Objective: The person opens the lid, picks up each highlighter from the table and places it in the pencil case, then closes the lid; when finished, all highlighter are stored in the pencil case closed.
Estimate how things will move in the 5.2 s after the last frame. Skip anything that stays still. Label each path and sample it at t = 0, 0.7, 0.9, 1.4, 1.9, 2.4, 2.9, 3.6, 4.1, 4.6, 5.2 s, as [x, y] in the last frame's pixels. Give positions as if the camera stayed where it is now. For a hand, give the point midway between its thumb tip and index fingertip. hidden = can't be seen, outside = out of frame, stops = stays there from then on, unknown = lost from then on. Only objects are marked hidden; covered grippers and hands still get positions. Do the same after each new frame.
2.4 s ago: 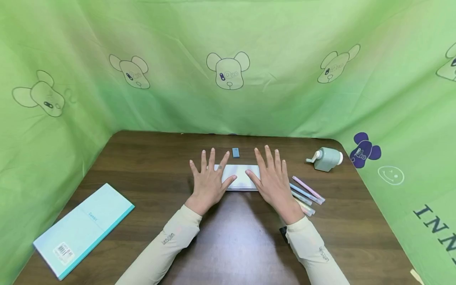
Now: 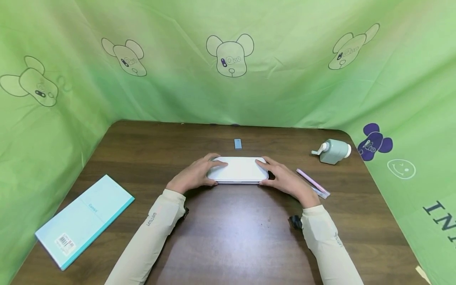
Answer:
lilac-pink highlighter: [313, 182] [313, 182] [313, 182] [313, 182] [313, 182] [313, 182] [311, 181] [305, 176] [259, 167] [225, 165] [222, 170]
left hand: [224, 175] [220, 171] [218, 171] [214, 160] stops
right hand: [260, 171] [262, 165] [263, 161] [267, 146] [278, 148] [330, 183] [329, 188] [324, 183] [277, 170] [241, 167] [238, 167]

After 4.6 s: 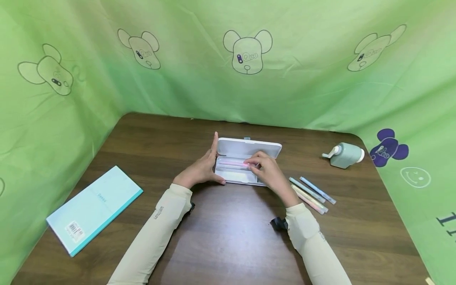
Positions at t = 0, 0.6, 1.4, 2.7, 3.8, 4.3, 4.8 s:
blue highlighter: [317, 190] [317, 190] [317, 190] [317, 192] [248, 165] [238, 163] [235, 165]
right hand: [251, 165] [247, 166] [313, 178] [336, 200] [268, 167] [255, 166] [262, 167]

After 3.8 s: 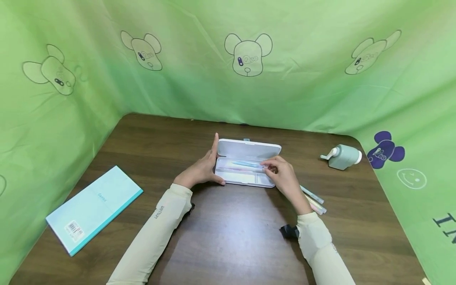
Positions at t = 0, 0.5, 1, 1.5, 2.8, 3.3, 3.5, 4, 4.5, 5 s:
blue highlighter: [248, 165] [238, 162] [235, 165] stops
pale green highlighter: [311, 194] [311, 194] [311, 194] [311, 194] [306, 191] [297, 176] [283, 169] [248, 163] [237, 162] [237, 162]
right hand: [267, 168] [255, 167] [261, 168] [298, 177] [324, 199] [316, 184] [300, 175] [266, 167] [255, 165] [260, 166]

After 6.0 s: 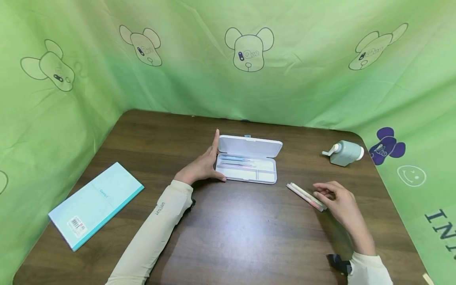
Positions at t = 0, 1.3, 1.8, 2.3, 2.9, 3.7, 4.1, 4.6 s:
pale yellow highlighter: [308, 195] [311, 194] [285, 174] [241, 164] stops
right hand: [319, 192] [329, 202] [302, 179] [262, 167] [273, 172] [323, 204] [323, 210] [322, 206]

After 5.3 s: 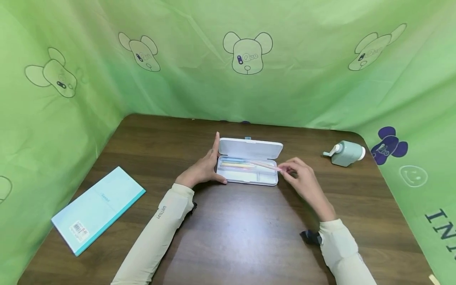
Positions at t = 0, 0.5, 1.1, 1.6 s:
peach-pink highlighter: [266, 165] [241, 164] [240, 164] hidden
left hand: [226, 157] [226, 157] [226, 158] [229, 169]
right hand: [284, 170] [260, 165] [286, 164] [281, 157]

